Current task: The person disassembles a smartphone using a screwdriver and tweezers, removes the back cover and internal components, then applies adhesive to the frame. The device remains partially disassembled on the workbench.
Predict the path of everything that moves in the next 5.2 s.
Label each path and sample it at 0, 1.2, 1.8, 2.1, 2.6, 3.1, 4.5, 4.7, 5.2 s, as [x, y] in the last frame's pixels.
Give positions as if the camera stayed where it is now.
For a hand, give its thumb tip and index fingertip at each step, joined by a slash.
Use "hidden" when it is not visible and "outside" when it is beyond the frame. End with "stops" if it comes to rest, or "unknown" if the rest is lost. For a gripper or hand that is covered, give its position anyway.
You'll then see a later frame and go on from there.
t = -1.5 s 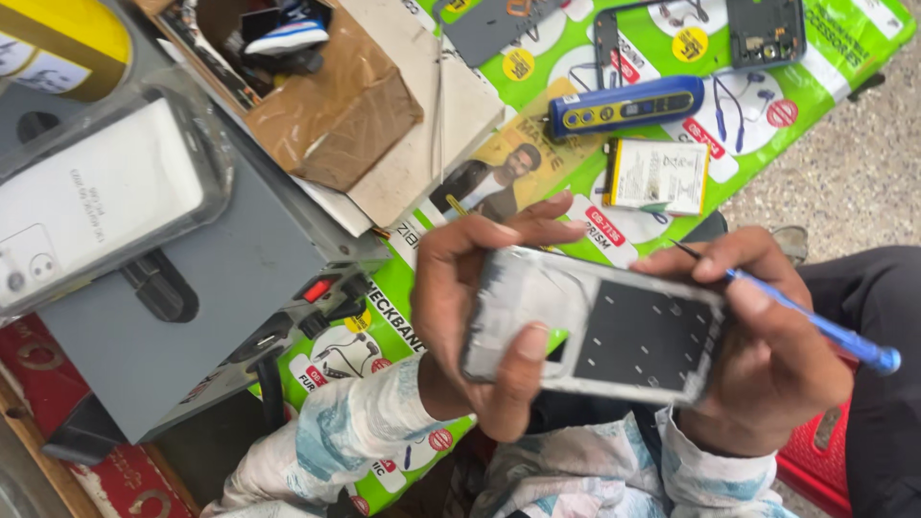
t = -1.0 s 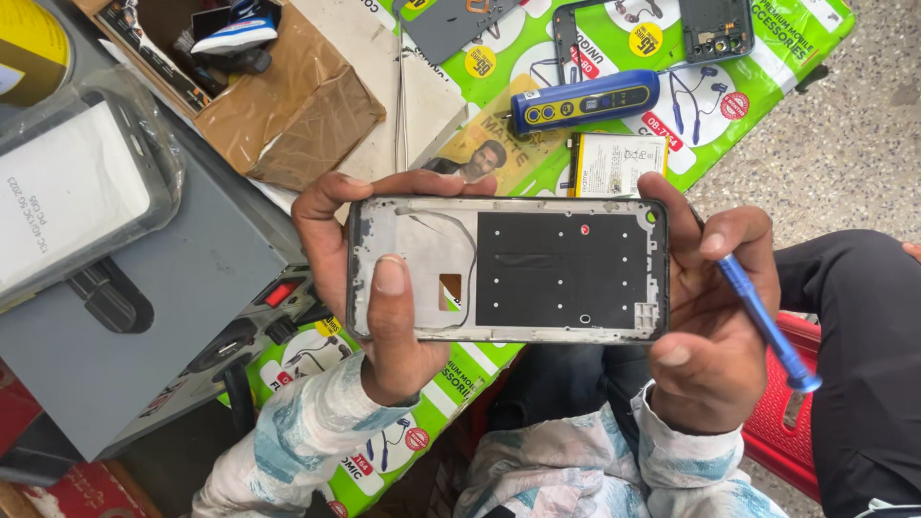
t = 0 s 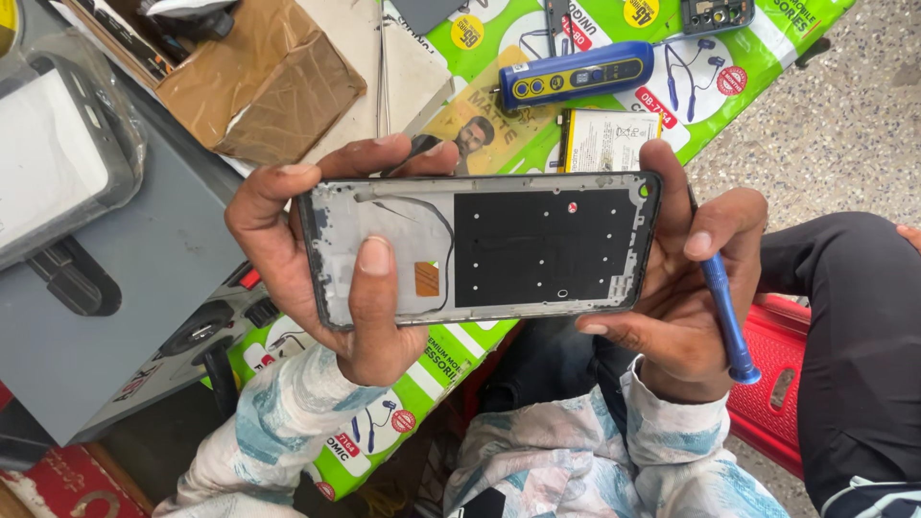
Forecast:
smartphone mid-frame chassis: [478, 249] [466, 239] [495, 239] [464, 192] [310, 169] [516, 148] [618, 235] [513, 199] [536, 260]
small blue screwdriver: [722, 299] [703, 293] [707, 293] [702, 269] [492, 299] [513, 333] [796, 235] [767, 187] [700, 192]
orange flex cable: [426, 278] [426, 278] [426, 278] [426, 278] [406, 233] [431, 175] [672, 13] [674, 33] [678, 82]
black phone speaker module: hidden hidden hidden hidden hidden [475, 285] [424, 282] [340, 205] [395, 167]
left hand: [378, 242]/[307, 176] [363, 230]/[295, 164] [397, 251]/[319, 190] [344, 197]/[274, 121] [300, 222]/[192, 173] [493, 323]/[530, 286] [479, 302]/[474, 337] [406, 217]/[330, 236] [442, 194]/[380, 211]
right hand: [600, 322]/[701, 241] [589, 310]/[678, 239] [594, 289]/[677, 232] [603, 249]/[643, 217] [453, 250]/[474, 254] [511, 256]/[514, 237] [716, 124]/[743, 155] [695, 124]/[725, 150] [688, 112]/[703, 144]

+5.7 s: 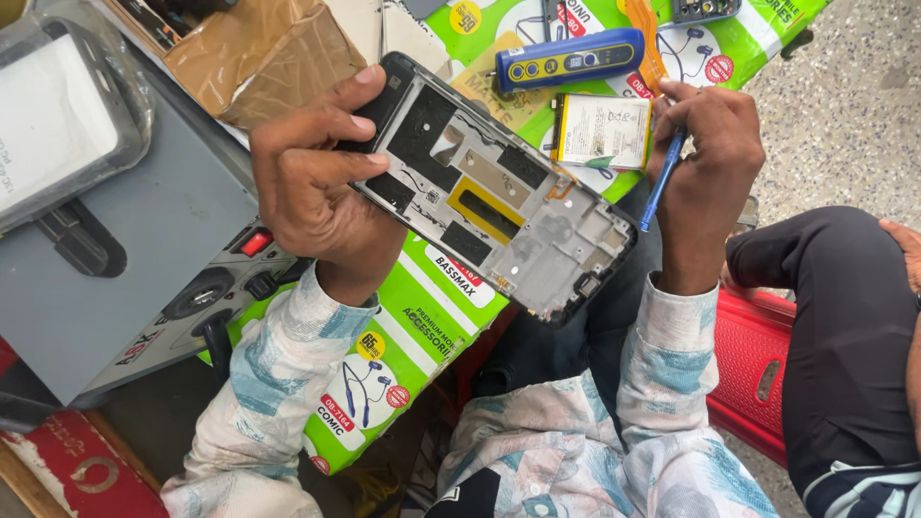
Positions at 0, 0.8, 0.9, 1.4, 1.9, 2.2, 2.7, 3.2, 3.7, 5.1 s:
smartphone mid-frame chassis: [492, 190] [547, 271] [551, 274] [528, 248] [543, 272] [541, 268] [585, 215] [575, 224] [573, 228] [562, 200]
small blue screwdriver: [663, 176] [645, 248] [649, 253] [632, 261] [640, 275] [634, 279] [678, 251] [664, 258] [663, 256] [650, 231]
orange flex cable: [646, 40] [621, 55] stops
black phone speaker module: [381, 104] [485, 154] [485, 159] [481, 171] [476, 171] [478, 165] [552, 126] [541, 139] [538, 139] [479, 103]
left hand: [428, 135]/[369, 158] [496, 177]/[438, 191] [508, 191]/[439, 183] [502, 203]/[432, 189] [522, 213]/[441, 156] [526, 199]/[443, 136] [483, 172]/[508, 119] [508, 176]/[512, 142] [511, 176]/[511, 139] [470, 147]/[455, 110]
right hand: [660, 115]/[669, 135] [617, 263]/[637, 246] [617, 262]/[645, 250] [576, 244]/[623, 246] [596, 258]/[639, 269] [591, 257]/[634, 266] [623, 212]/[662, 227] [609, 223]/[655, 241] [607, 227]/[658, 247] [595, 215]/[657, 227]

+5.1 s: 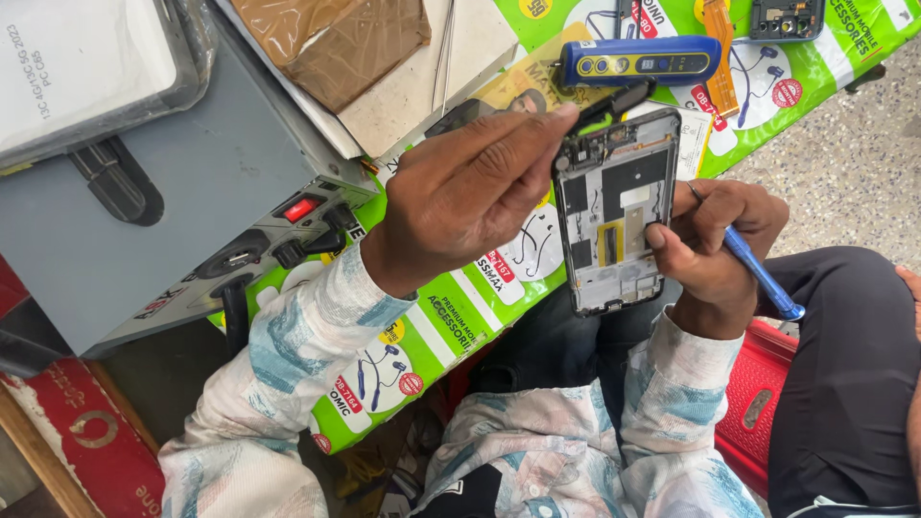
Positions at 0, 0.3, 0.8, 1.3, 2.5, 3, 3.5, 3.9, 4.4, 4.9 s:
smartphone mid-frame chassis: [616, 213] [704, 186] [779, 174] [724, 174] [466, 158] [492, 235] [520, 251] [506, 236] [521, 269] [525, 263]
small blue screwdriver: [755, 266] [850, 276] outside [911, 336] [574, 56] [574, 56] [574, 56] [574, 56] hidden hidden
black phone speaker module: [613, 104] [581, 67] hidden hidden outside outside outside hidden hidden hidden
black cleaning brush: hidden hidden hidden hidden hidden hidden hidden [706, 289] [656, 284] [588, 348]
left hand: [555, 147]/[558, 106] [516, 113]/[531, 75] [540, 43]/[555, 15] [536, 71]/outside [492, 200]/[509, 71] [535, 266]/[583, 181] [535, 278]/[621, 223] [491, 286]/[631, 234] [502, 316]/[633, 277] [506, 321]/[625, 258]
right hand: [651, 233]/[712, 255] [745, 204]/[793, 230] [830, 195]/[866, 234] [766, 185]/[816, 216] outside unknown

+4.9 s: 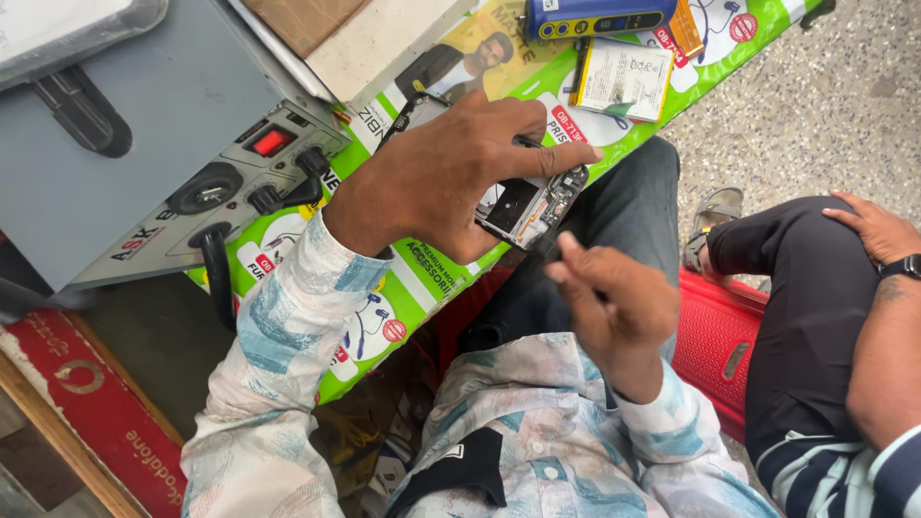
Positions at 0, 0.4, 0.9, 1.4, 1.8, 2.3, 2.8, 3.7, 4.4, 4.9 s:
smartphone mid-frame chassis: [497, 176] [502, 181] [504, 186] [505, 179] [499, 177] [500, 196] [504, 189] [502, 171] [496, 169] [517, 182]
black cleaning brush: [564, 256] [575, 251] [634, 187] [579, 231] [531, 259] [537, 288] [569, 251] [589, 213] [554, 243] [636, 211]
left hand: [484, 244]/[592, 152] [478, 235]/[594, 134] [492, 240]/[596, 151] [489, 233]/[598, 139] [494, 236]/[581, 135] [501, 250]/[606, 168] [477, 243]/[593, 147] [509, 227]/[586, 119] [496, 222]/[577, 121] [528, 239]/[605, 133]
right hand: [553, 245]/[573, 244] [563, 263]/[582, 251] [626, 204]/[649, 190] [576, 234]/[586, 241] [530, 273]/[552, 262] [537, 267]/[558, 275] [575, 240]/[599, 254] [579, 226]/[596, 225] [563, 240]/[583, 242] [620, 233]/[628, 226]

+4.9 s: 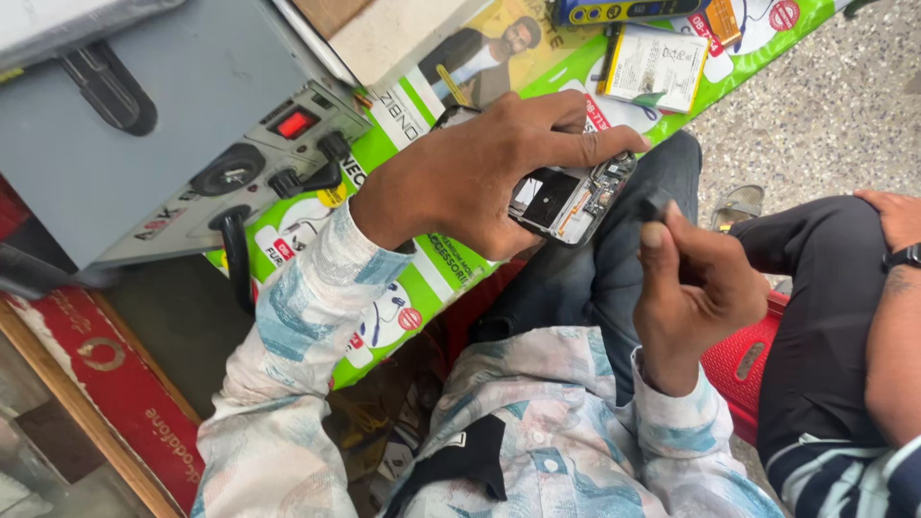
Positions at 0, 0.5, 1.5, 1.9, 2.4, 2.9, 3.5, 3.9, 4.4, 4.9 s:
smartphone mid-frame chassis: [544, 180] [546, 184] [546, 202] [567, 223] [583, 131] [498, 64] [536, 106] [554, 121] [577, 128] [577, 132]
black cleaning brush: [658, 216] [530, 303] [694, 160] [778, 55] [514, 73] stops
metal tweezers: hidden hidden hidden hidden outside outside [802, 71] [818, 120] [788, 185] [787, 181]
left hand: [550, 239]/[640, 134] [520, 239]/[647, 145] [527, 243]/[653, 158] [554, 296]/[691, 188] [648, 221]/outside [598, 87]/outside [610, 120]/[500, 59] [612, 129]/[522, 81] [628, 133]/[537, 90] [623, 131]/[538, 102]
right hand: [641, 236]/[650, 230] [547, 312]/[557, 315] [660, 205]/[674, 222] [748, 85]/[752, 102] outside outside [837, 70]/[804, 68] [788, 131]/[824, 120] [723, 143]/[828, 178] [720, 135]/[819, 175]

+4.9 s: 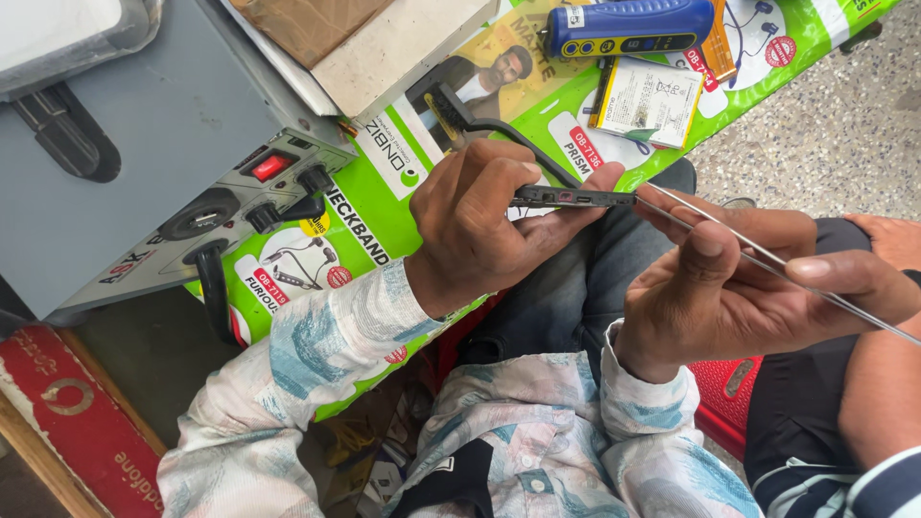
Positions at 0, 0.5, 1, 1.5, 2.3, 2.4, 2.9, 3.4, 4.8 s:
smartphone mid-frame chassis: [568, 197] [557, 203] [565, 201] [568, 203] [579, 207] [580, 207] [579, 203] [588, 206] [574, 223]
metal tweezers: [784, 268] [773, 277] [772, 287] [778, 292] [782, 287] [786, 283] [802, 266] [820, 284] [795, 212]
left hand: [617, 193]/[527, 171] [615, 189]/[524, 172] [617, 191]/[528, 178] [618, 191]/[534, 182] [609, 199]/[548, 190] [617, 196]/[547, 191] [629, 198]/[548, 183] [627, 203]/[551, 181] [572, 266]/[593, 157]
right hand: [717, 211]/[818, 257] [697, 217]/[794, 265] [687, 222]/[778, 265] [687, 226]/[775, 267] [677, 231]/[773, 259] [686, 220]/[777, 257] [707, 203]/[789, 255] [732, 205]/[800, 261] [724, 177]/[772, 208]

